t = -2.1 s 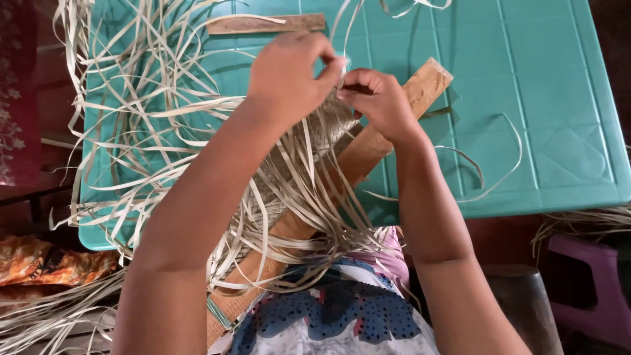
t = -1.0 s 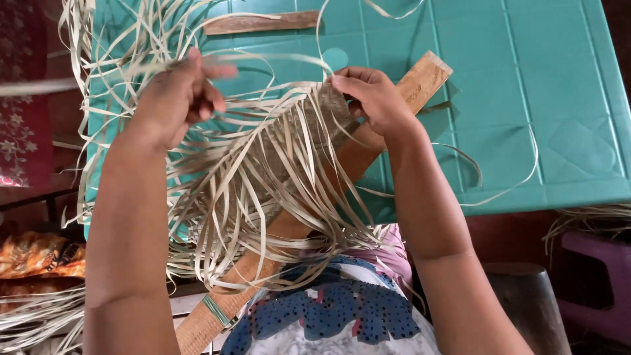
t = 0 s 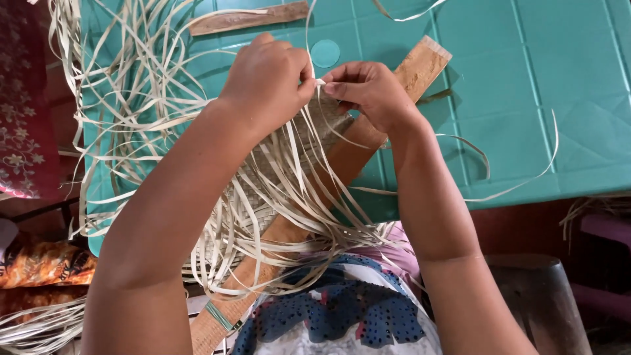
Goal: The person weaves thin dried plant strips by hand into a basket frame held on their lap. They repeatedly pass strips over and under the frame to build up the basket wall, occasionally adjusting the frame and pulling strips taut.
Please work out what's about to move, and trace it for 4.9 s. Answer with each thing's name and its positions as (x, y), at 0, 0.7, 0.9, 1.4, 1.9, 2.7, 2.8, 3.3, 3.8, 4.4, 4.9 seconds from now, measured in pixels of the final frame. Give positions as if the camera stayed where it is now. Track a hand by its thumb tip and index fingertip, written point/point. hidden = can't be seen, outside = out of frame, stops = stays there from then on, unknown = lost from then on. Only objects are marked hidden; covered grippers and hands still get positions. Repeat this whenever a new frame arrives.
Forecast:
left hand: (309, 77)/(300, 87) (314, 77)/(308, 78) (313, 79)/(310, 77) (299, 92)/(300, 92) (306, 86)/(299, 94) (305, 76)/(298, 87) (305, 75)/(295, 88) (306, 80)/(297, 85) (312, 78)/(290, 82) (289, 76)/(294, 85) (301, 75)/(293, 87)
right hand: (325, 88)/(323, 85) (322, 83)/(325, 82) (329, 87)/(329, 84) (319, 81)/(320, 87) (318, 81)/(318, 84) (322, 81)/(333, 85) (314, 96)/(330, 107) (329, 65)/(329, 77) (329, 12)/(330, 19) (321, 80)/(314, 79) (308, 66)/(303, 59)

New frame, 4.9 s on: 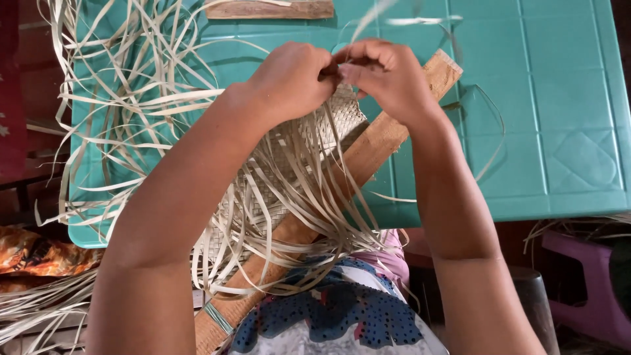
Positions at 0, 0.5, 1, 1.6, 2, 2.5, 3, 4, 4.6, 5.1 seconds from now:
left hand: (330, 76)/(320, 87) (339, 77)/(329, 91) (337, 79)/(333, 87) (335, 77)/(330, 87) (335, 75)/(336, 81) (337, 77)/(336, 82) (338, 76)/(336, 84) (325, 78)/(338, 64) (339, 81)/(336, 77) (296, 95)/(288, 78)
right hand: (344, 69)/(338, 60) (342, 92)/(337, 92) (403, 10)/(392, 18) (371, 90)/(373, 82) (353, 66)/(353, 64) (379, 70)/(380, 65) (344, 62)/(343, 76) (357, 79)/(354, 76) (343, 80)/(337, 78) (350, 57)/(343, 57)

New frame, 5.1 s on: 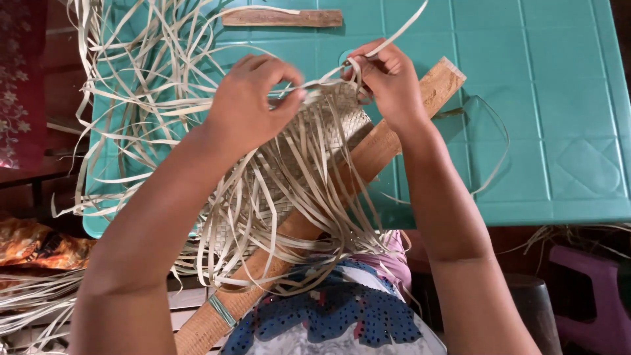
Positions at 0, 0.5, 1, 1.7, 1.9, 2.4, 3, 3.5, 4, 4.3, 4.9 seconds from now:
left hand: (304, 94)/(297, 78) (288, 114)/(288, 112) (289, 84)/(292, 84) (335, 82)/(334, 87) (338, 83)/(337, 87) (343, 83)/(343, 74) (250, 41)/(257, 35) (337, 114)/(339, 108) (348, 84)/(338, 82) (342, 89)/(339, 87) (341, 97)/(339, 91)
right hand: (356, 60)/(350, 61) (358, 57)/(352, 56) (357, 71)/(350, 79) (363, 86)/(358, 86) (364, 77)/(362, 79) (356, 82)/(358, 78) (355, 80)/(358, 78) (354, 79)/(359, 78) (359, 90)/(365, 73) (349, 92)/(360, 83) (368, 90)/(369, 90)

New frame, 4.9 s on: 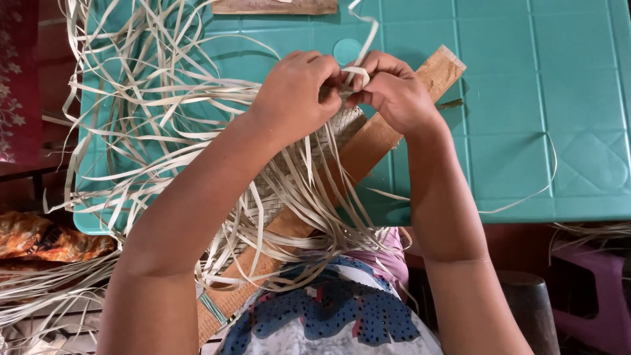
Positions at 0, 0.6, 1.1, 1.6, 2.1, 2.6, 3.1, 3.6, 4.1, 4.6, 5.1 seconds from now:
woven straw panel with loose strips: (296, 161) (296, 162) (297, 159) (298, 159) (299, 157) (299, 159) (297, 160) (297, 161) (291, 179) (254, 192) (245, 169)
long wooden clamp bar with green ties: (319, 193) (321, 194) (321, 192) (321, 192) (322, 190) (321, 191) (319, 191) (319, 192) (310, 222) (285, 234) (280, 238)
left hand: (331, 91)/(329, 84) (324, 90)/(324, 90) (290, 103)/(291, 102) (334, 88)/(322, 64) (332, 77)/(330, 71) (326, 82)/(319, 81) (330, 85)/(317, 83) (322, 80)/(312, 80) (313, 104)/(308, 81) (254, 283)/(283, 242) (266, 231)/(298, 197)
right hand: (359, 83)/(359, 83) (356, 58)/(357, 59) (362, 52)/(364, 55) (361, 55)/(363, 57) (350, 72)/(351, 70) (357, 65)/(357, 65) (348, 68)/(343, 72) (348, 67)/(340, 69) (357, 83)/(353, 83) (351, 166)/(370, 114) (283, 248)/(287, 195)

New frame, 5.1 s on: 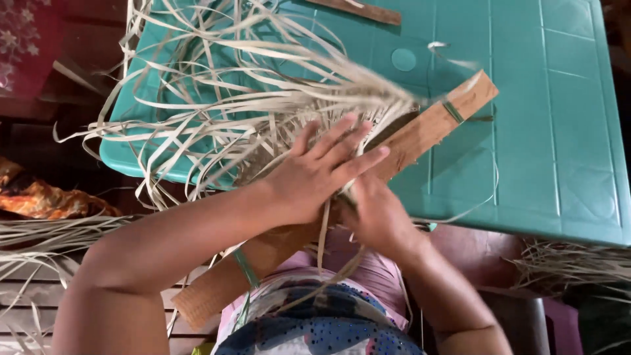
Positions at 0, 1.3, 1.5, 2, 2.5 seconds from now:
woven straw panel with loose strips: (320, 123) (324, 116) (315, 128) (305, 144) (301, 145)
left hand: (319, 191)/(381, 150) (309, 155)/(317, 121) (288, 108)/(307, 76) (253, 44)/(253, 32) (240, 159)/(257, 110)

